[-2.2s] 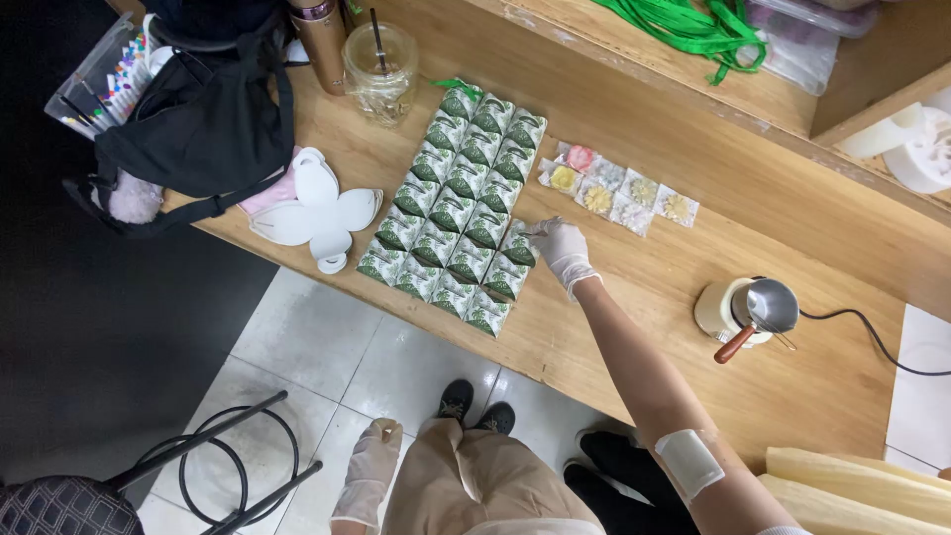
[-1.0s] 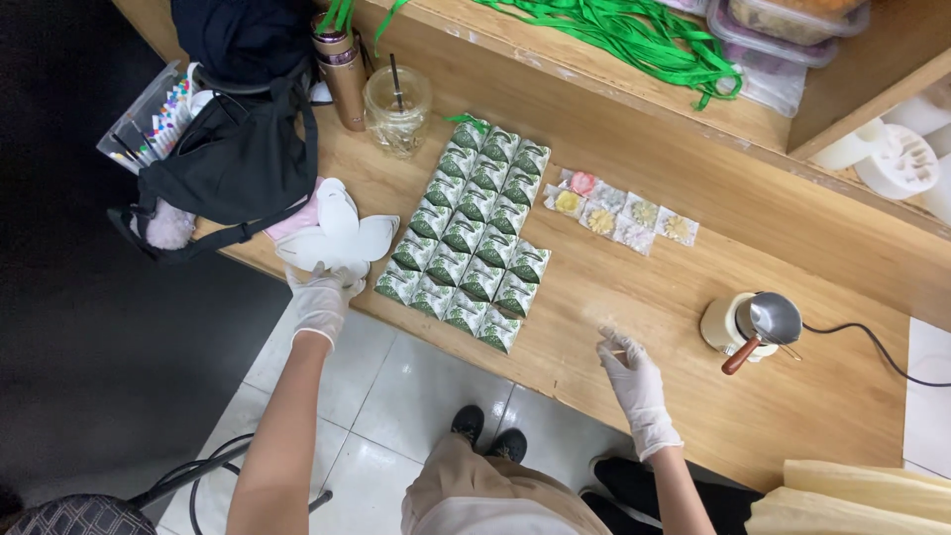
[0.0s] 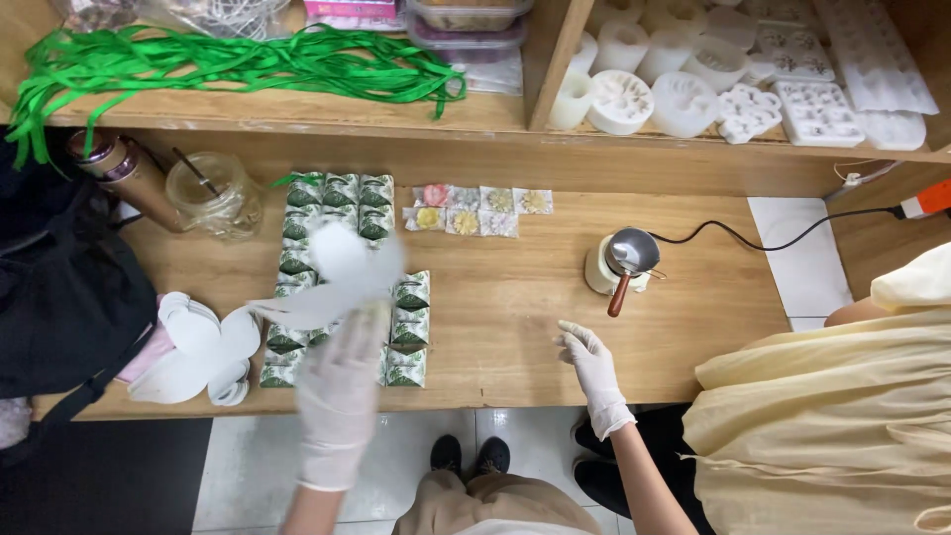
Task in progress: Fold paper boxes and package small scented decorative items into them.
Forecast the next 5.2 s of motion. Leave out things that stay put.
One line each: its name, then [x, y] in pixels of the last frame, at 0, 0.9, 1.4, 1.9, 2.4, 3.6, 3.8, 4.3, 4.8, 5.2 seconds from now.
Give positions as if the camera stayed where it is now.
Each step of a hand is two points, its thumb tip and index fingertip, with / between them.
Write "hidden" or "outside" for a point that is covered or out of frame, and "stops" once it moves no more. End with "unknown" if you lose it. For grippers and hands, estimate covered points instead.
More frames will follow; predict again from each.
leaf-print petal-fold paper box: [345, 282] [506, 329] [506, 329] [506, 329] [500, 342] [489, 346] [489, 345] [489, 343] [494, 340] [499, 340]
lilac flower in clear sachet: [499, 224] [496, 212] [515, 225] [523, 326] [503, 342] [489, 344] [489, 344] [490, 343] hidden hidden
left hand: [356, 355]/[373, 303] [481, 418]/[471, 384] [485, 398]/[472, 379] [471, 380]/[453, 362] [486, 388]/[476, 371] [477, 352]/[461, 349] [473, 351]/[457, 341] [478, 347]/[454, 326] [495, 355]/[479, 318] [497, 358]/[488, 317]
right hand: [568, 335]/[560, 325] [507, 207]/[501, 212] [522, 227]/[516, 227] [534, 322]/[533, 324] [511, 346]/[515, 346] [509, 341]/[516, 332] [504, 344]/[516, 329] [503, 347]/[512, 328] [501, 353]/[504, 322] [506, 354]/[507, 331]

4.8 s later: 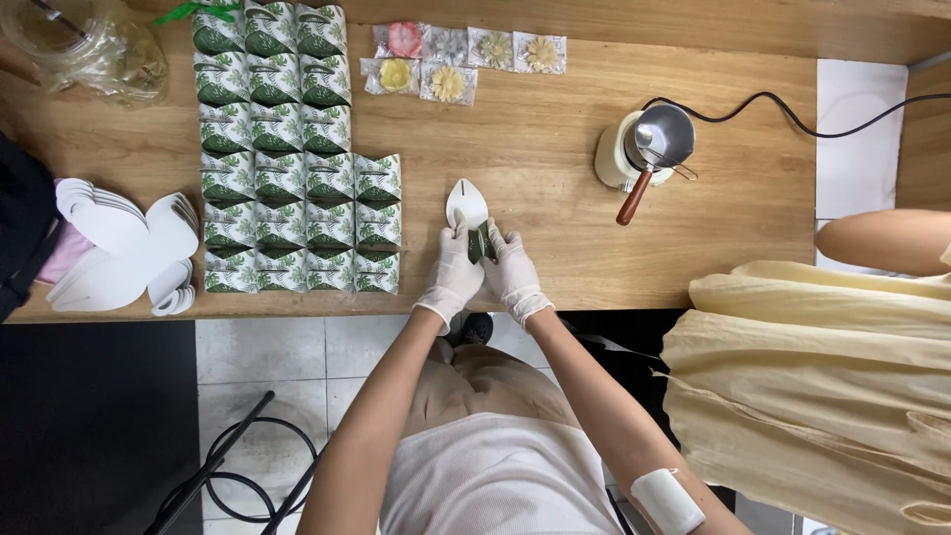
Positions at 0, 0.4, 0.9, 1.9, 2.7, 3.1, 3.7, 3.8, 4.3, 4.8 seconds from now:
leaf-print petal-fold paper box: [477, 241] [483, 239] [483, 249] [485, 256] [478, 258] [477, 255] [485, 256] [486, 257] [495, 256] [495, 248]
left hand: [477, 260]/[459, 214] [479, 258]/[471, 210] [490, 266]/[478, 227] [479, 260]/[478, 251] [452, 285]/[428, 268] [451, 259]/[436, 234] [475, 254]/[474, 245] [480, 255]/[475, 248] [484, 260]/[490, 252] [476, 250]/[486, 245]
right hand: [485, 256]/[490, 218] [490, 262]/[493, 232] [488, 255]/[485, 231] [493, 264]/[493, 243] [494, 263]/[494, 249] [494, 261]/[495, 248] [493, 261]/[496, 249] [492, 262]/[493, 251] [504, 256]/[502, 251] [503, 243]/[507, 243]

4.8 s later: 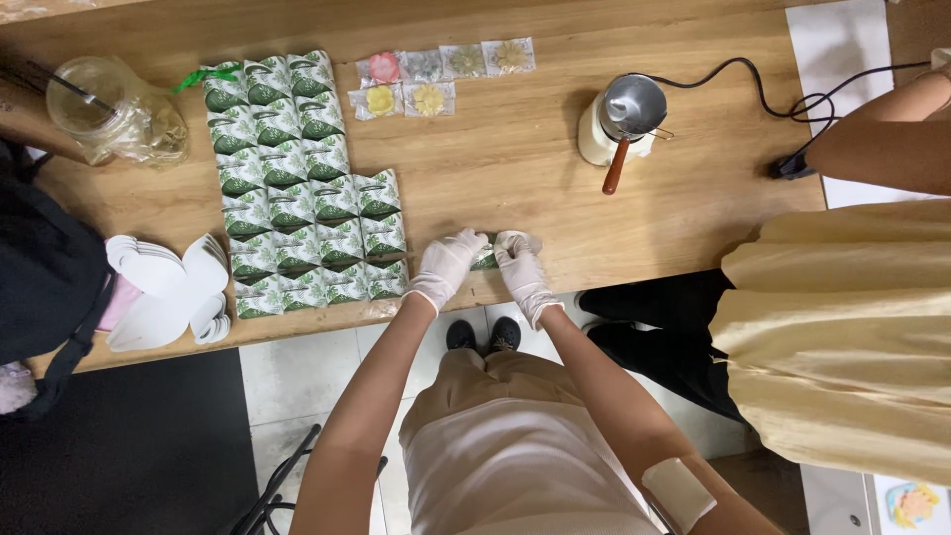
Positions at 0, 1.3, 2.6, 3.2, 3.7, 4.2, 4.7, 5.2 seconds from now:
leaf-print petal-fold paper box: [490, 250] [478, 264] [483, 261] [480, 273] [433, 177] [368, 146] [380, 149] [381, 165]
leaf-print petal-fold paper box: [171, 296] [171, 296] [171, 296] [171, 296] [171, 296] [171, 296] [171, 296] [154, 307]
left hand: [471, 251]/[479, 245] [446, 275]/[445, 251] [473, 270]/[480, 261] [463, 297]/[446, 285] [384, 375]/[375, 377] [388, 408]/[386, 392] [260, 343]/[206, 329] [211, 334]/[215, 323]
right hand: [499, 245]/[503, 245] [488, 267]/[488, 257] [495, 260]/[498, 257] [489, 277]/[478, 256] [428, 178]/[424, 171] [351, 137]/[347, 128] [359, 142]/[353, 127] [454, 206]/[453, 180]

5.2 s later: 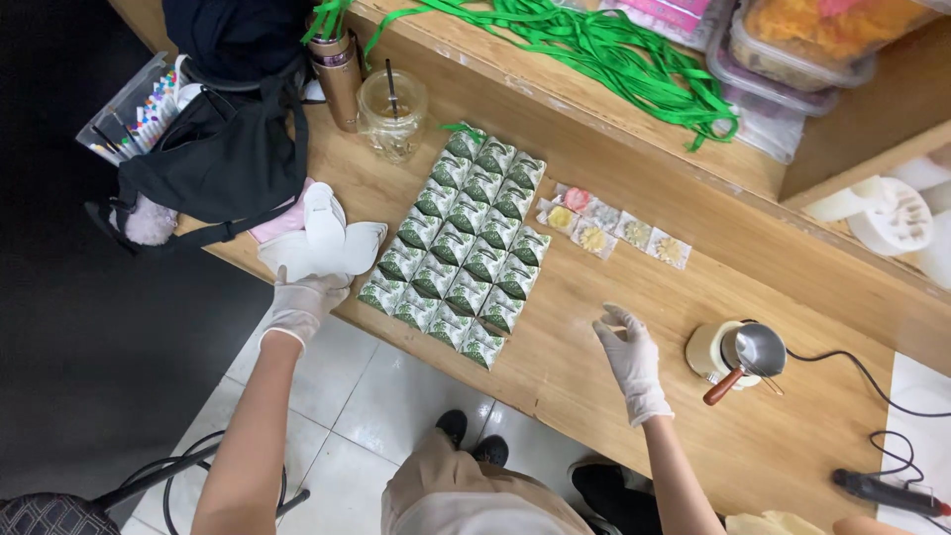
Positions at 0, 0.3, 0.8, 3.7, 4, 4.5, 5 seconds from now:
leaf-print petal-fold paper box: [322, 247] [317, 257] [618, 376] [622, 398] stops
pale yellow flower in clear sachet: [593, 238] [593, 238] [593, 238] [630, 292] [630, 368] [605, 394] [605, 397]
left hand: [341, 292]/[346, 285] [308, 271]/[302, 267] [541, 368]/[560, 370] [459, 520]/[445, 472] [526, 487]/[506, 445] [551, 483]/[527, 468] [575, 420]/[557, 418]
right hand: [597, 326]/[607, 306] [640, 380]/[647, 363] [673, 436]/[670, 422] [651, 287]/[645, 291] [642, 347]/[635, 334] [620, 378]/[622, 363] [660, 391]/[685, 374]

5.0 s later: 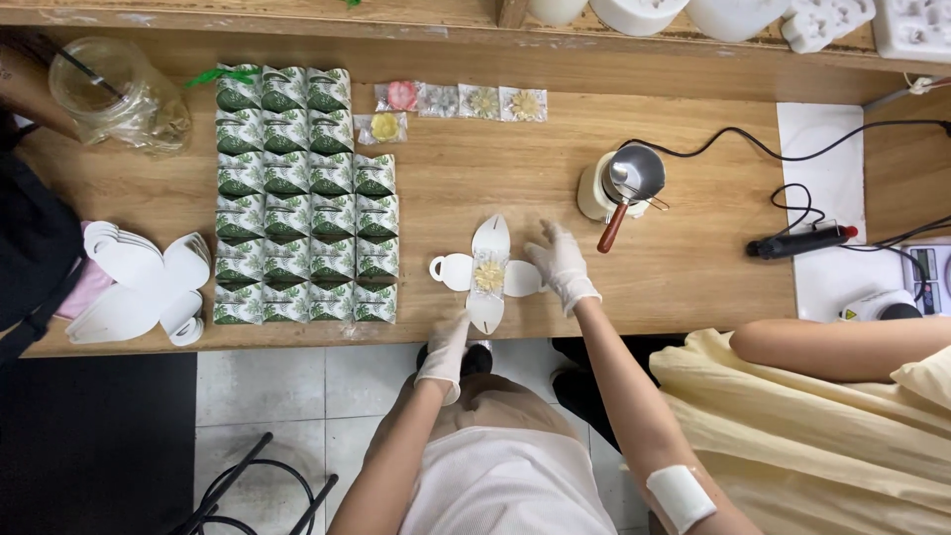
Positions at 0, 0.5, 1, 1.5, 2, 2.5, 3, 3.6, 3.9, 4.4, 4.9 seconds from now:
leaf-print petal-fold paper box: [487, 275] [487, 275] [495, 274] [489, 274] [495, 279] [494, 272] [498, 269] [498, 278] [492, 286] [492, 292] [491, 297]
left hand: [467, 310]/[458, 315] [459, 272]/[433, 269] [457, 274]/[448, 278] [460, 289]/[449, 287] [474, 290]/[460, 281] [487, 291]/[480, 258] [497, 293]/[493, 246] [506, 293]/[497, 262] [491, 290]/[487, 266] [497, 296]/[490, 283] [478, 287]/[480, 282]
right hand: [529, 246]/[547, 218] [500, 265]/[492, 235] [494, 285]/[502, 252] [531, 277]/[560, 265] [513, 284]/[525, 282] [503, 287]/[514, 259] [500, 293]/[508, 258] [511, 301]/[508, 281] [496, 298]/[500, 286] [495, 296]/[497, 291] [501, 291]/[504, 291]

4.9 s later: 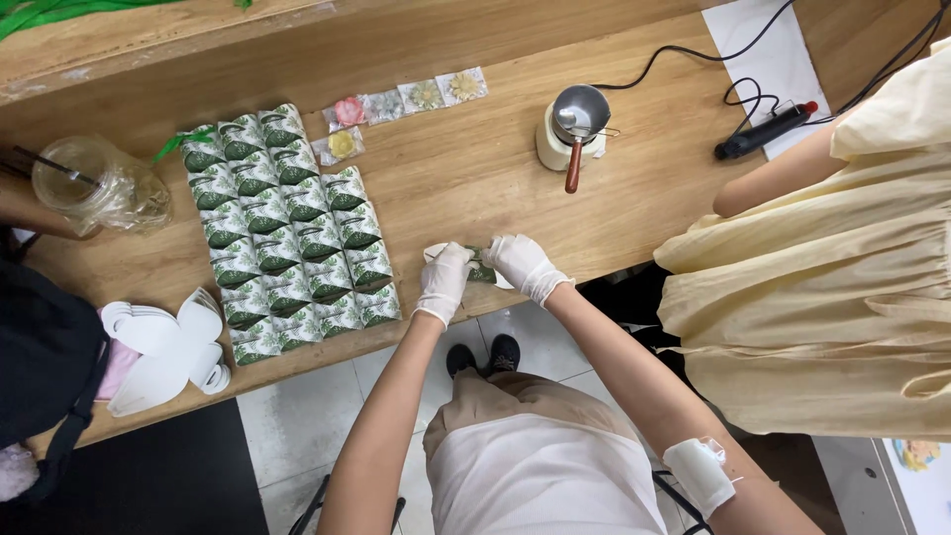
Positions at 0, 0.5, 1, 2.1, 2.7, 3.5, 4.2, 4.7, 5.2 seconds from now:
left hand: [470, 263]/[470, 258] [474, 264]/[475, 267] [468, 270]/[463, 257] [475, 277]/[475, 256] [478, 278]/[474, 253] [477, 281]/[465, 245] [421, 288]/[433, 288] [458, 272]/[447, 254] [458, 275]/[456, 253]
right hand: [491, 260]/[494, 259] [500, 270]/[492, 247] [490, 268]/[488, 261] [492, 267]/[491, 262] [495, 258]/[494, 258] [493, 249]/[498, 244] [484, 251]/[478, 234] [486, 273]/[485, 260] [486, 279]/[481, 266]

